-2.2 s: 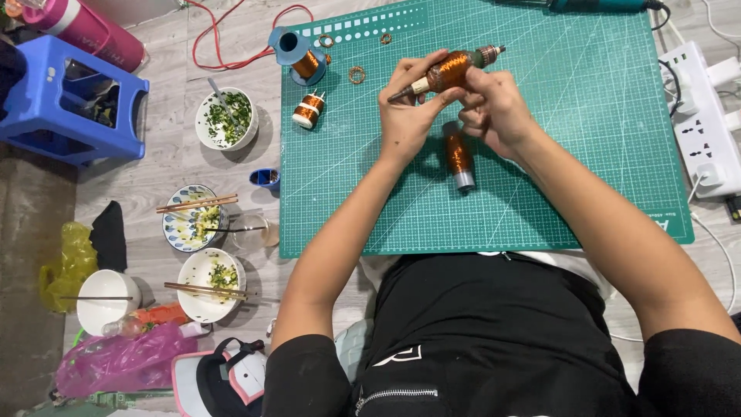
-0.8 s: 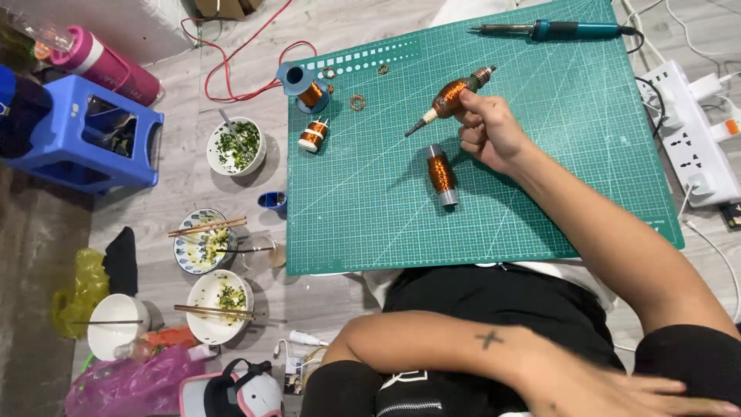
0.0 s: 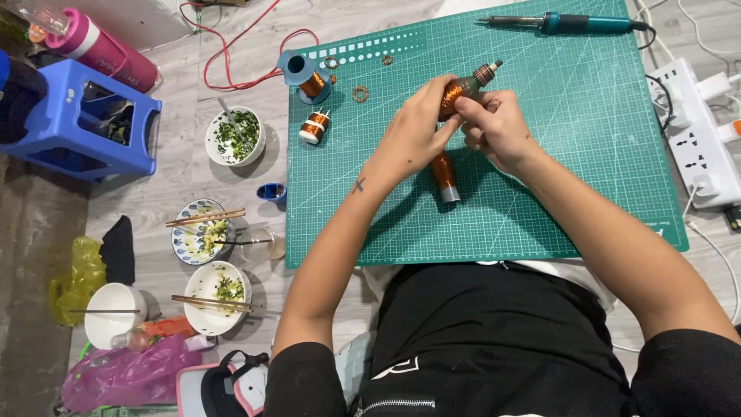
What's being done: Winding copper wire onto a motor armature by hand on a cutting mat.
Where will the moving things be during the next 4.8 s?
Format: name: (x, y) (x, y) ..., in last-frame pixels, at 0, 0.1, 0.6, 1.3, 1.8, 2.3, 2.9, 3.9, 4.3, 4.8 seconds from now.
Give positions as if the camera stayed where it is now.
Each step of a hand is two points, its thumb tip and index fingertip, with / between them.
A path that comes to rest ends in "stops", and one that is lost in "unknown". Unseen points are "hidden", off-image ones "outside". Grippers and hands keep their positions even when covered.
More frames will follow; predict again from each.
copper-wound motor armature: (456, 96) (454, 96) (417, 75) (299, 86) (339, 85) (407, 90) (412, 91) (419, 90) stops
grey tube wound with copper wire: (443, 171) (443, 171) (443, 171) (520, 107) (533, 108) (546, 108) stops
left hand: (456, 119)/(452, 78) (454, 117)/(453, 78) (434, 87)/(421, 57) (316, 85)/(302, 68) (358, 94)/(343, 66) (421, 96)/(411, 73) (425, 97)/(415, 76) (434, 97)/(421, 74) stops
right hand: (461, 104)/(462, 117) (459, 103)/(457, 118) (445, 139)/(461, 109) (534, 123)/(533, 95) (499, 105)/(494, 71) (273, 342)/(269, 334) (286, 345)/(268, 341) (267, 361)/(296, 333) (276, 355)/(303, 332) (285, 350)/(306, 329)

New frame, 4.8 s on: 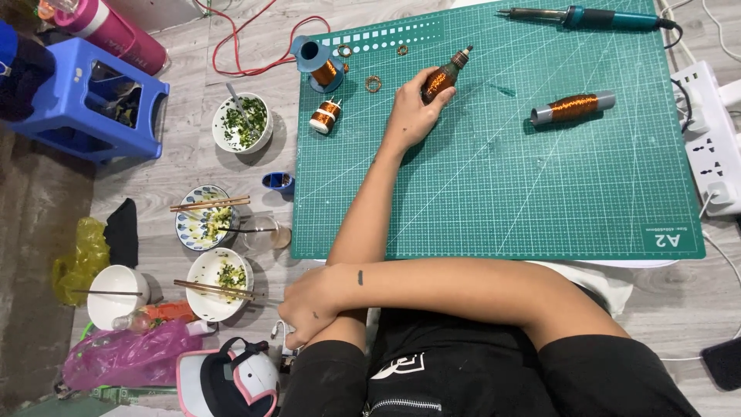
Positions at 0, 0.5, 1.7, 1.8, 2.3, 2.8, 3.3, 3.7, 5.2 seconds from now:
copper-wound motor armature: (438, 83) (438, 84) (437, 85) (437, 87) (439, 88) (437, 90) (425, 81) (428, 84) (474, 136)
left hand: (452, 92)/(441, 70) (451, 92)/(442, 72) (452, 92)/(440, 74) (451, 93)/(439, 74) (452, 95)/(440, 75) (451, 97)/(437, 77) (440, 87)/(431, 73) (442, 91)/(434, 73) (465, 135)/(482, 109)
right hand: (292, 344)/(313, 323) (292, 352)/(317, 327) (328, 338)/(308, 328) (314, 374)/(305, 362) (334, 255)/(343, 246) (337, 257)/(345, 248) (444, 115)/(460, 45) (451, 112)/(445, 84) (482, 98)/(469, 104)

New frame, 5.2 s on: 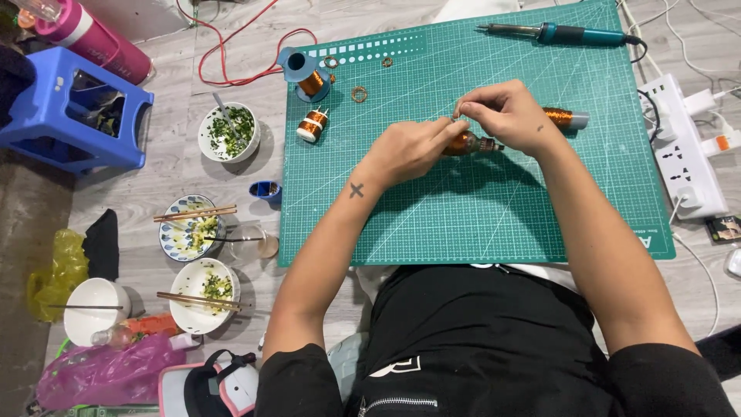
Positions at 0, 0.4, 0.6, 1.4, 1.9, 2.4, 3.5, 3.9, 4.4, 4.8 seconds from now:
copper-wound motor armature: (459, 142) (432, 113) (410, 98) (345, 72) (274, 68) (211, 77) (420, 106) (432, 120) (457, 146) (439, 120)
grey tube wound with copper wire: (552, 117) (552, 117) (552, 117) (545, 135) (558, 113) (587, 94) (578, 112) stops
left hand: (449, 141)/(466, 117) (438, 127)/(436, 91) (419, 114)/(407, 84) (362, 68)/(366, 65) (288, 60)/(292, 53) (224, 66)/(226, 64) (432, 123)/(425, 91) (426, 140)/(429, 104) (445, 155)/(451, 125) (441, 133)/(447, 92)
right hand: (465, 106)/(453, 111) (459, 119)/(445, 121) (446, 129)/(450, 133) (560, 151)/(550, 119) (570, 134)/(577, 89) (609, 113)/(606, 80) (446, 132)/(435, 125) (455, 142)/(452, 144) (474, 114)/(464, 119) (465, 138)/(467, 147)

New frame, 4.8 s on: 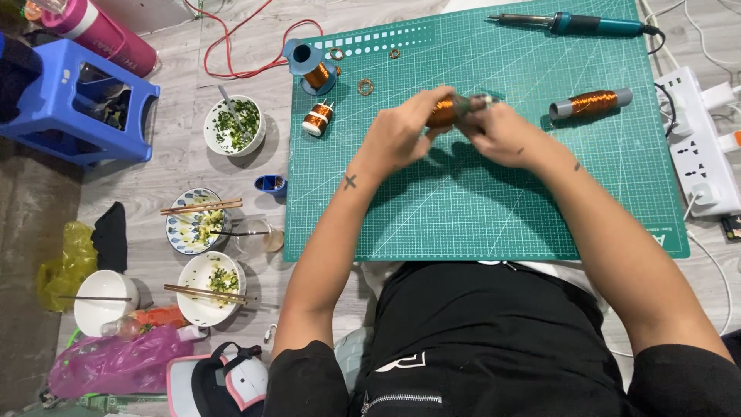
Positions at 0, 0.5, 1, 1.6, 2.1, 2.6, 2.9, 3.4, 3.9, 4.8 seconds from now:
copper-wound motor armature: (443, 112) (444, 125) (461, 137) (429, 101) (418, 100) (462, 138) (442, 115) (449, 124) (458, 126) (461, 133)
left hand: (445, 126)/(451, 83) (434, 139)/(447, 107) (453, 142)/(475, 105) (424, 116)/(428, 78) (426, 118)/(420, 87) (449, 152)/(466, 114) (439, 125)/(453, 92) (431, 139)/(453, 102) (453, 137)/(471, 103) (445, 143)/(473, 111)
right hand: (470, 131)/(472, 140) (468, 122)/(462, 124) (476, 107)/(469, 112) (455, 143)/(448, 139) (464, 140)/(456, 135) (486, 100)/(477, 99) (474, 128)/(471, 136) (476, 118)/(466, 114) (490, 130)/(470, 121) (480, 108)/(473, 108)

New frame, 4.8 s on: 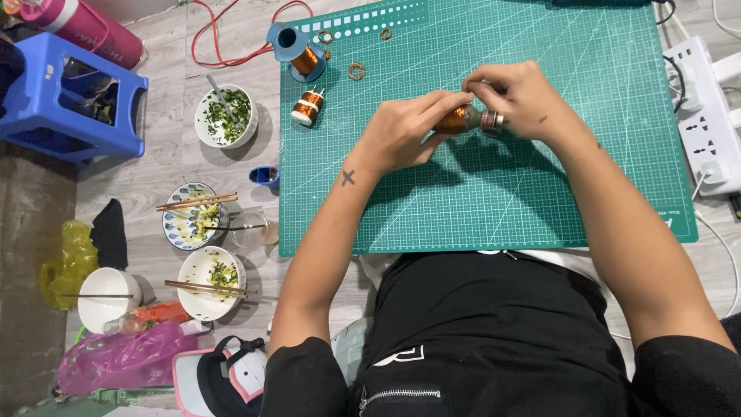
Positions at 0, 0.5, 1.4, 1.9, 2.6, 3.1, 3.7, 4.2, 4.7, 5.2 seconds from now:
copper-wound motor armature: (455, 118) (425, 89) (450, 117) (421, 77) (440, 111) (455, 117) (442, 113) (446, 105) (407, 74) (363, 60)
grey tube wound with copper wire: (591, 81) (591, 81) (591, 81) (591, 81) (591, 81) (591, 81) (591, 81) (591, 81) (501, 90) (507, 82)
left hand: (440, 129)/(466, 94) (424, 109)/(423, 68) (448, 132)/(462, 97) (435, 89)/(433, 63) (425, 124)/(439, 91) (450, 125)/(459, 94) (430, 125)/(444, 90) (446, 118)/(454, 81) (430, 89)/(416, 50) (383, 62)/(379, 44)
right hand: (475, 90)/(468, 90) (462, 121)/(451, 117) (478, 109)/(464, 92) (476, 107)/(456, 104) (474, 103)/(454, 94) (474, 96)/(463, 90) (466, 99)/(452, 106) (491, 103)/(463, 89) (526, 73)/(490, 66) (533, 83)/(509, 65)

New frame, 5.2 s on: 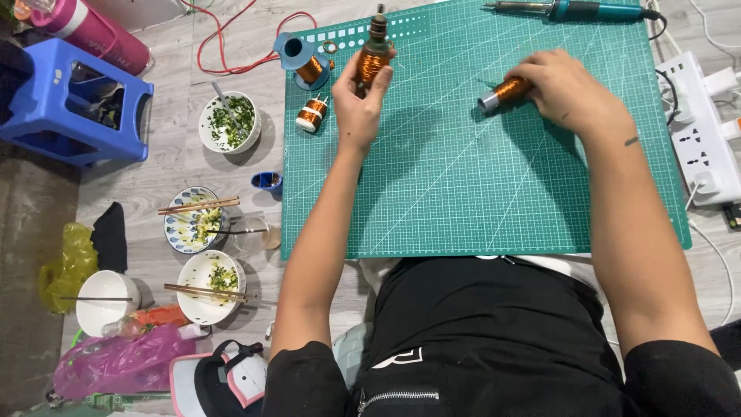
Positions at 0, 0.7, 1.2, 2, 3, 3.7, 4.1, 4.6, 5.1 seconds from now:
copper-wound motor armature: (372, 65) (317, 55) (387, 71) (433, 106) (425, 108) (443, 136) (417, 103) (439, 140) (403, 109)
grey tube wound with copper wire: (511, 90) (565, 63) (590, 115) stops
left hand: (391, 67)/(388, 50) (344, 53)/(319, 17) (415, 88)/(391, 40) (431, 118)/(430, 83) (431, 125)/(435, 87) (431, 150)/(450, 117) (425, 121)/(424, 85) (444, 166)/(460, 126) (414, 124)/(408, 95)
right hand: (535, 93)/(511, 74) (581, 68)/outside (438, 107)/(431, 95) (463, 141)/(455, 146) (471, 113)/(464, 119) (474, 99)/(466, 92) (468, 141)/(458, 143) (475, 107)/(470, 108) (465, 142)/(455, 143)

